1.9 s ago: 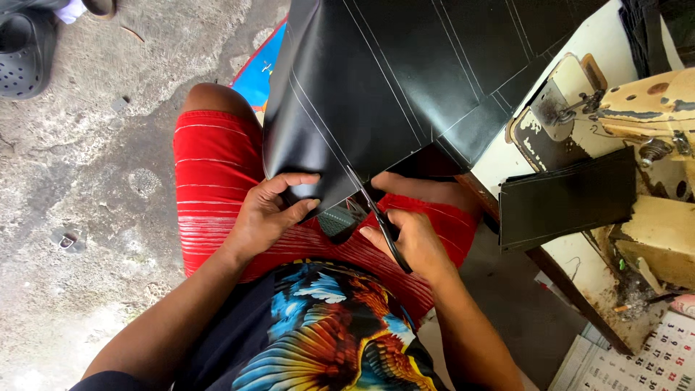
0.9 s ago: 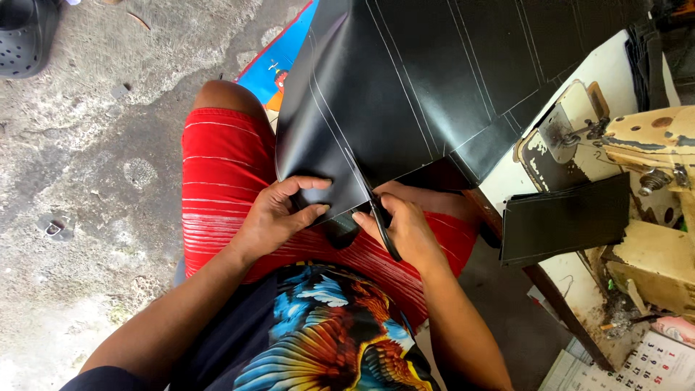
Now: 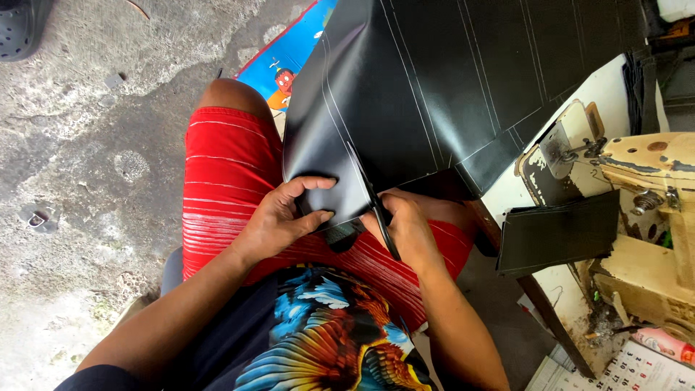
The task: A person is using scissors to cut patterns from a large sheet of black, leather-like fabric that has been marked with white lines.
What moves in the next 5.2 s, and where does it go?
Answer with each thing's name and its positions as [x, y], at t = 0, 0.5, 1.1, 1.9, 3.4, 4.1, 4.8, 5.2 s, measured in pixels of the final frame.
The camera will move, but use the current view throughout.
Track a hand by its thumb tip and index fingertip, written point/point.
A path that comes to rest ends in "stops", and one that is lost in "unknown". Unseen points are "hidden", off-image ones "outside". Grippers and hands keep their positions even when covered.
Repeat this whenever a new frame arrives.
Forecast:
black-handled scissors: [374, 201] [366, 189] [364, 187] [359, 176] [344, 163] [349, 169] [338, 156] [327, 143]
large black leather sheet with white lines: [451, 89] [454, 84] [450, 81] [438, 75] [430, 67] [433, 64] [429, 58] [427, 58]
left hand: [329, 216]/[331, 181] [328, 217]/[320, 160] [317, 191]/[302, 138] [302, 176]/[285, 119] [285, 160]/[259, 102] [280, 152]/[257, 103] [281, 150]/[247, 97] [278, 150]/[246, 97]
right hand: [351, 212]/[372, 222] [349, 204]/[368, 209] [356, 212]/[364, 206] [354, 197]/[360, 192] [321, 184]/[330, 173] [338, 190]/[348, 187] [331, 176]/[342, 183] [322, 158]/[333, 163]

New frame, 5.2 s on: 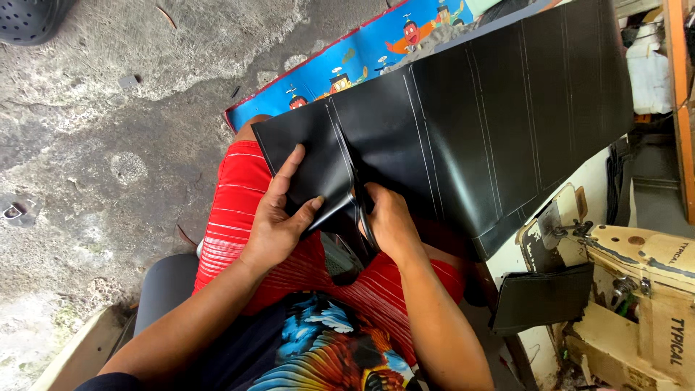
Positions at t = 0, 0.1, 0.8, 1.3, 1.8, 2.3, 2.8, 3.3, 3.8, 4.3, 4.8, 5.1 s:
black-handled scissors: [357, 193] [355, 189] [353, 182] [353, 181] [351, 169] [447, 226] outside [582, 377] [429, 309] [397, 304] [404, 281] [402, 279]
large black leather sheet with white lines: [458, 136] [460, 135] [458, 136] [458, 134] [488, 144] [488, 144] [488, 144] [488, 144] [477, 162] [459, 185] [470, 190] [470, 189]
rectangular black leather piece: hidden hidden hidden hidden [308, 174] [367, 230] [558, 315] [550, 301] stops
left hand: [320, 201]/[299, 150] [320, 201]/[299, 150] [318, 201]/[297, 149] [317, 200]/[296, 150] [316, 202]/[297, 152] [359, 275]/[385, 223] [515, 313]/[535, 314] [521, 308]/[535, 289] [406, 216]/[402, 205] [366, 250]/[369, 216] [359, 249]/[362, 221] [361, 249]/[362, 222]
right hand: [351, 207]/[359, 213] [351, 207]/[359, 212] [342, 198]/[350, 202] [348, 199]/[353, 206] [348, 186]/[352, 192] [415, 235]/[423, 241] [630, 362]/[635, 370] [563, 352]/[566, 363] [407, 321]/[420, 316] [384, 331]/[397, 320] [388, 298]/[394, 296] [386, 295]/[393, 291]

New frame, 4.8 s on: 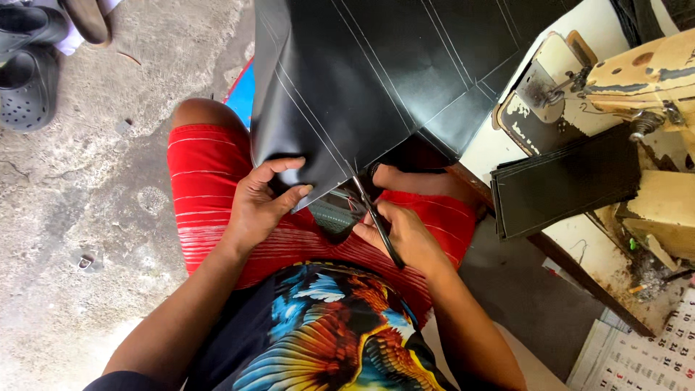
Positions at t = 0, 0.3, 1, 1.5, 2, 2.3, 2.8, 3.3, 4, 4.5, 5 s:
black-handled scissors: [369, 209] [366, 206] [367, 207] [362, 201] [360, 203] [355, 197] [352, 195] [342, 186] [336, 182] [331, 176] [331, 178]
large black leather sheet with white lines: [375, 76] [371, 73] [372, 71] [380, 59] [373, 55] [374, 52] [377, 47] [372, 35] [360, 36] [349, 35] [347, 38]
left hand: [307, 190]/[298, 160] [307, 188]/[298, 161] [305, 189]/[299, 161] [306, 190]/[299, 163] [302, 193]/[295, 164] [300, 193]/[295, 164] [299, 194]/[289, 154] [295, 193]/[288, 156] [284, 188]/[262, 141] [274, 182]/[246, 133] [265, 174]/[237, 127]
right hand: [353, 229]/[366, 227] [349, 227]/[364, 223] [350, 225]/[374, 234] [340, 220]/[368, 230] [343, 220]/[362, 229] [337, 215]/[357, 223] [330, 215]/[354, 224] [317, 202]/[344, 217] [319, 206]/[336, 210] [320, 206]/[338, 195] [322, 203]/[331, 192]

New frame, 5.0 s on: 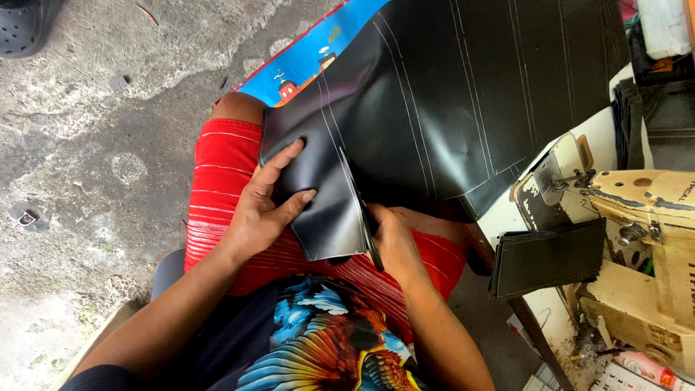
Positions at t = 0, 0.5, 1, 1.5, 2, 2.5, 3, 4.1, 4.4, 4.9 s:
black-handled scissors: [362, 209] [357, 202] [351, 190] [349, 181] [347, 177] [338, 163] [328, 150] [329, 142] [327, 137] [396, 148]
large black leather sheet with white lines: [445, 109] [441, 103] [437, 96] [434, 96] [432, 94] [427, 89] [427, 90] [430, 89] [469, 92] [469, 92]
rectangular black leather piece: hidden hidden hidden hidden hidden hidden hidden hidden [263, 126] [316, 168]
left hand: [312, 195]/[299, 145] [304, 189]/[291, 142] [302, 183]/[281, 125] [296, 173]/[274, 116] [287, 161]/[269, 115] [287, 161]/[261, 107] [284, 162]/[258, 107] [282, 162]/[257, 109] [283, 163]/[259, 110] [313, 209]/[315, 151]
right hand: [349, 231]/[356, 221] [340, 223]/[349, 222] [339, 211]/[349, 206] [333, 198]/[345, 197] [336, 200]/[347, 201] [331, 184]/[342, 191] [320, 171]/[329, 178] [324, 158]/[331, 164] [322, 147]/[328, 153] [361, 171]/[365, 172]

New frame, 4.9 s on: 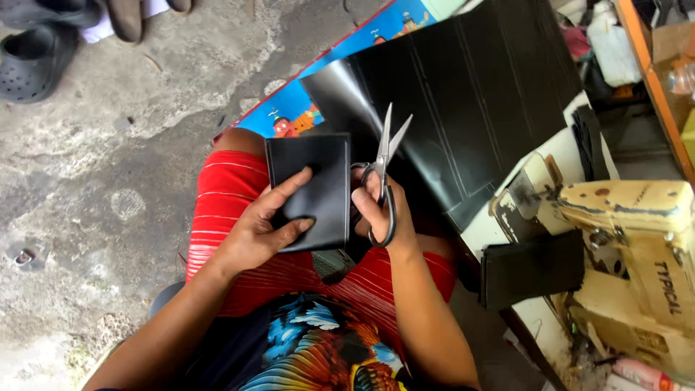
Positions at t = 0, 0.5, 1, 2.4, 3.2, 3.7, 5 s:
black-handled scissors: [381, 171] [655, 355] [610, 352] [394, 266] [396, 259] [397, 259] [389, 240]
large black leather sheet with white lines: [462, 103] [462, 103] [462, 103] [441, 164] [431, 161] [437, 160] [442, 150]
rectangular black leather piece: [312, 190] [542, 282] [546, 275] [535, 270] stops
left hand: [309, 229]/[310, 176] [474, 287]/[497, 289] [513, 284]/[526, 268] [347, 233]/[345, 199] [343, 233]/[343, 205] [345, 235]/[348, 213] [347, 237]/[352, 212]
right hand: [351, 192]/[355, 193] [607, 312]/[621, 324] [584, 322]/[593, 335] [378, 282]/[384, 280] [380, 273]/[392, 283] [379, 272]/[397, 287] [369, 251]/[385, 265]

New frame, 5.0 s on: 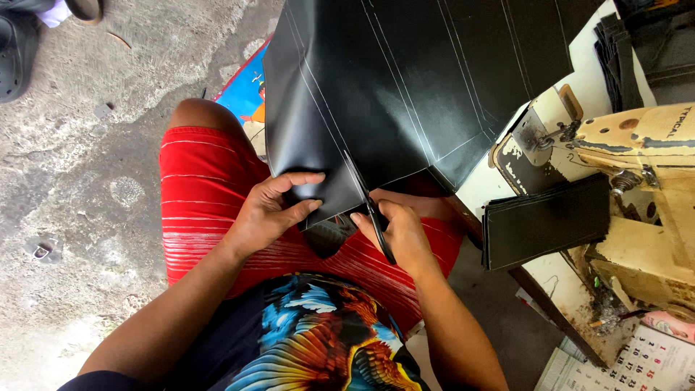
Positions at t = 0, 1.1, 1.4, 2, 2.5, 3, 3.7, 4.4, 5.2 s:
black-handled scissors: [369, 204] [359, 186] [359, 185] [352, 179] [347, 174] [346, 172] [344, 168] [332, 158] [324, 146]
large black leather sheet with white lines: [407, 89] [404, 75] [406, 73] [403, 71] [396, 71] [395, 72] [386, 67] [381, 60] [368, 58]
left hand: [320, 206]/[322, 177] [315, 197]/[312, 153] [313, 196]/[310, 156] [304, 186]/[291, 137] [297, 175]/[278, 126] [284, 166]/[273, 129] [280, 163]/[262, 120] [273, 159]/[249, 112] [270, 158]/[237, 107]
right hand: [347, 219]/[368, 232] [344, 213]/[356, 205] [353, 215]/[360, 210] [341, 196]/[353, 197] [335, 195]/[347, 194] [338, 195]/[347, 193] [333, 185]/[340, 187] [326, 177]/[335, 179] [323, 165]/[332, 169]

